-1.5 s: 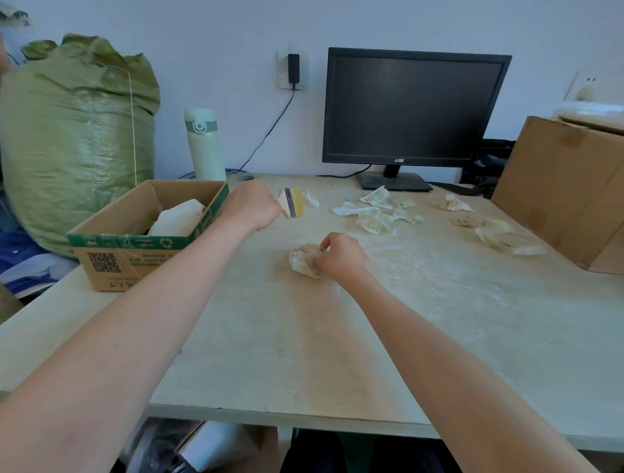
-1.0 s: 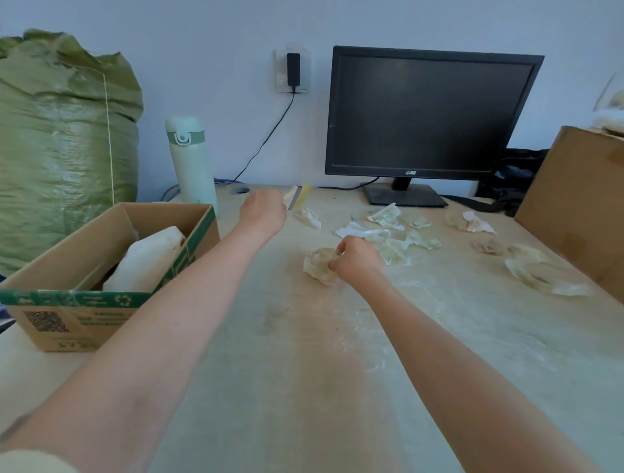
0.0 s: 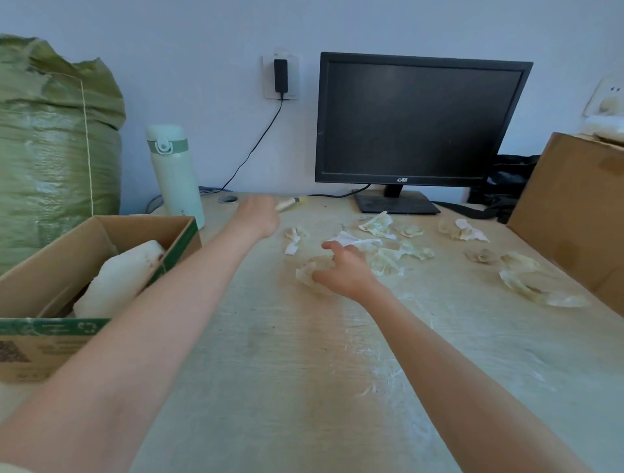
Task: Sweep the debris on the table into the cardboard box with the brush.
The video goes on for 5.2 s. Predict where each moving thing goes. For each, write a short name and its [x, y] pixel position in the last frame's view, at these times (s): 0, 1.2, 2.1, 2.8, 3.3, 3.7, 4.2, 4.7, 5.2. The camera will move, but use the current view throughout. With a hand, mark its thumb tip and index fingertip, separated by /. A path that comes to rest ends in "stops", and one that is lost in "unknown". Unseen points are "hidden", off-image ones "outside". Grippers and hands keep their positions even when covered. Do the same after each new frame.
small paintbrush with yellow bristles: [291, 202] [304, 242] [369, 241] [598, 307] outside outside outside outside outside
crumpled beige paper scraps: [316, 272] [317, 268] [390, 243] outside outside outside outside outside outside
left hand: [267, 216]/[274, 211] [273, 238]/[284, 247] [322, 233]/[333, 231] [524, 289]/[546, 288] outside outside outside outside outside
right hand: [312, 272]/[322, 241] [310, 280]/[332, 256] [387, 265]/[392, 247] outside outside outside outside outside outside

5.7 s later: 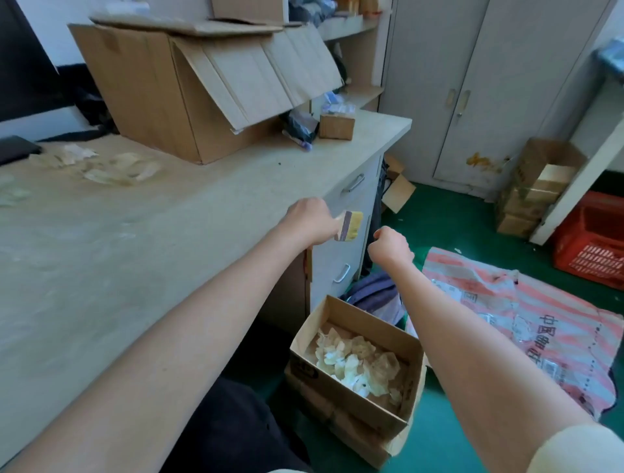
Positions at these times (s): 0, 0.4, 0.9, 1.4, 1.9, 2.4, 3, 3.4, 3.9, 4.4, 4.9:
small paintbrush with yellow bristles: [345, 226] [265, 159] [94, 151] [64, 153] [91, 118] [109, 157] [117, 163] [100, 169] [133, 172] [160, 190] [149, 159]
thin yellowish paper scraps: [122, 170] [122, 170] [122, 170] [117, 167] [140, 173] [137, 174] [150, 190] [169, 200] [169, 189] [184, 193] [220, 193]
left hand: [337, 217]/[327, 231] [231, 159]/[250, 166] [66, 165]/[82, 161] [43, 162]/[52, 165] [67, 133]/[80, 135] [78, 160]/[80, 166] [74, 165]/[77, 171] [60, 162]/[75, 176] [100, 184]/[122, 196] [118, 199]/[144, 190] [116, 168]/[135, 166]
right hand: [378, 249]/[375, 240] [318, 178]/[312, 163] [183, 175]/[175, 167] [142, 178]/[139, 162] [155, 170]/[152, 151] [123, 182]/[161, 167] [171, 187]/[184, 166] [188, 196]/[177, 162] [179, 204]/[185, 169] [186, 204]/[200, 169] [222, 200]/[232, 175]

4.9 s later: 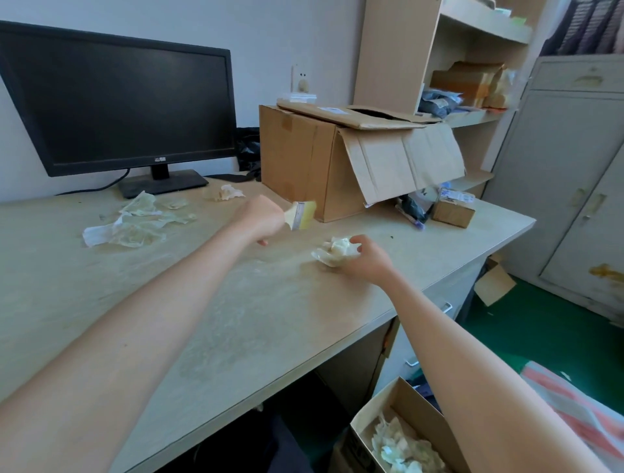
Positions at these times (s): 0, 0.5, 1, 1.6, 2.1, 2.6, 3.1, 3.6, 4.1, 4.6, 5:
small paintbrush with yellow bristles: [297, 216] [334, 237] [330, 249] [410, 248] [476, 298] [456, 358] [435, 391] [410, 397] [428, 367] [460, 284] [381, 222]
thin yellowish paper scraps: [336, 252] [342, 254] [346, 251] [431, 251] [495, 303] [469, 363] [445, 396] [433, 452] [433, 452] hidden hidden
left hand: [272, 218]/[285, 219] [307, 240]/[322, 250] [297, 242]/[307, 243] [379, 244]/[389, 243] [447, 289]/[455, 293] [433, 347]/[430, 350] [414, 382]/[413, 385] [398, 386]/[387, 392] [416, 355]/[408, 359] [442, 277]/[444, 284] [351, 222]/[363, 228]
right hand: [340, 259]/[351, 239] [332, 266]/[359, 243] [346, 264]/[363, 238] [422, 273]/[437, 231] [484, 319]/[499, 285] [464, 377]/[476, 350] [444, 414]/[457, 382] [438, 431]/[447, 408] [466, 388]/[469, 370] [501, 284]/[505, 264] [435, 233]/[435, 213]

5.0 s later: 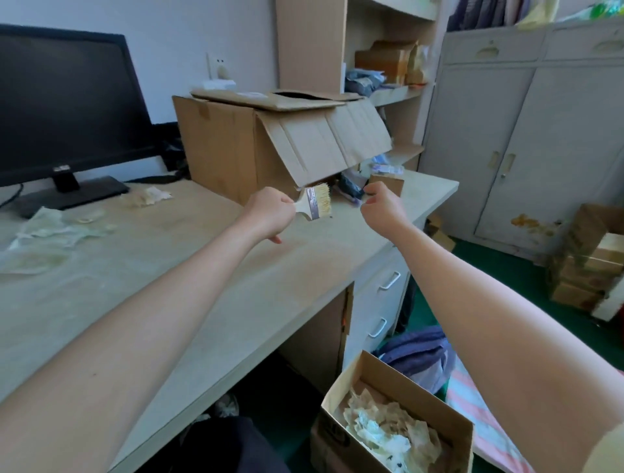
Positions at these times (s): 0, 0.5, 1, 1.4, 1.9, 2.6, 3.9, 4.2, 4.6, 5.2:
small paintbrush with yellow bristles: [312, 203] [155, 205] [119, 174] [147, 192] [92, 175] [79, 199] [134, 198] [156, 200] [214, 203] [338, 221]
crumpled white and tan paper scraps: [150, 196] [150, 196] [150, 196] [158, 189] [136, 211] [120, 217] [161, 208] [182, 209] [235, 210] [347, 223]
left hand: [284, 207]/[294, 211] [129, 216]/[145, 217] [100, 188]/[107, 191] [126, 194]/[132, 193] [60, 171]/[65, 178] [57, 207]/[61, 211] [108, 214]/[122, 212] [130, 211]/[143, 213] [185, 214]/[199, 214] [316, 224]/[323, 225]
right hand: [368, 206]/[366, 187] [217, 201]/[212, 190] [184, 197]/[177, 188] [183, 201]/[176, 194] [165, 208]/[160, 201] [113, 215]/[138, 203] [151, 214]/[159, 198] [176, 215]/[179, 204] [226, 216]/[228, 207] [350, 229]/[353, 221]

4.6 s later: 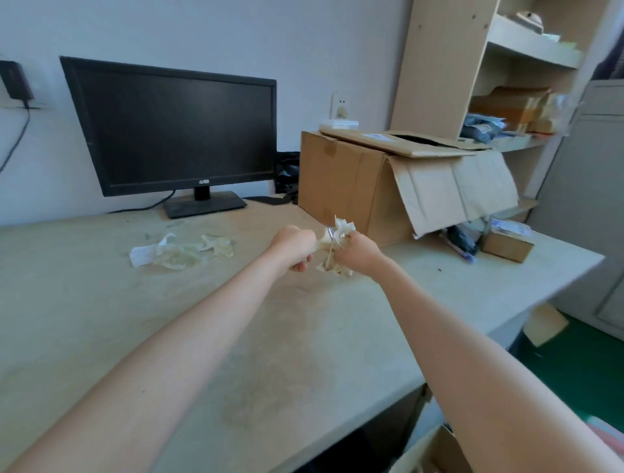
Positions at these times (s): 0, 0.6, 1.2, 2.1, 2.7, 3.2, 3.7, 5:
small paintbrush with yellow bristles: [331, 237] [457, 280] [547, 351] [467, 448] [535, 377] [505, 271] [367, 236] [136, 240]
crumpled white and tan paper scraps: [339, 243] [455, 280] [533, 346] outside outside outside outside hidden
white and pale green paper scraps: [168, 255] [168, 255] [168, 255] [168, 255] [168, 255] [168, 255] [168, 255] [182, 251]
left hand: [303, 243]/[314, 245] [431, 278]/[437, 280] [521, 349]/[527, 356] [443, 442]/[441, 447] [500, 372]/[505, 383] [472, 272]/[480, 277] [335, 242]/[347, 246] [117, 249]/[115, 251]
right hand: [338, 251]/[338, 242] [470, 292]/[470, 282] [556, 358]/[548, 357] outside/[495, 457] [579, 384]/[570, 358] [573, 304]/[561, 276] [418, 249]/[403, 237] [187, 257]/[203, 231]

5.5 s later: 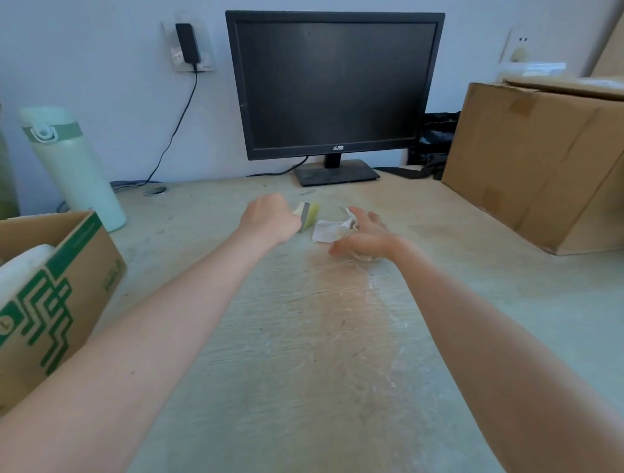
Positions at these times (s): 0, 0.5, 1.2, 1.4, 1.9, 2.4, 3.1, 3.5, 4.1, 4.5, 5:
small paintbrush with yellow bristles: [304, 215] [347, 221] [481, 248] [558, 274] outside outside outside outside outside outside outside
white and pale green paper scraps: [337, 231] [360, 220] [502, 235] [567, 257] outside outside outside outside stops
left hand: [281, 222]/[282, 228] [320, 230]/[325, 235] [436, 256]/[446, 251] [501, 277]/[515, 276] outside outside outside outside outside outside outside
right hand: [328, 252]/[347, 207] [350, 231]/[365, 215] [487, 257]/[484, 246] [555, 281]/[542, 267] outside outside outside outside outside outside outside

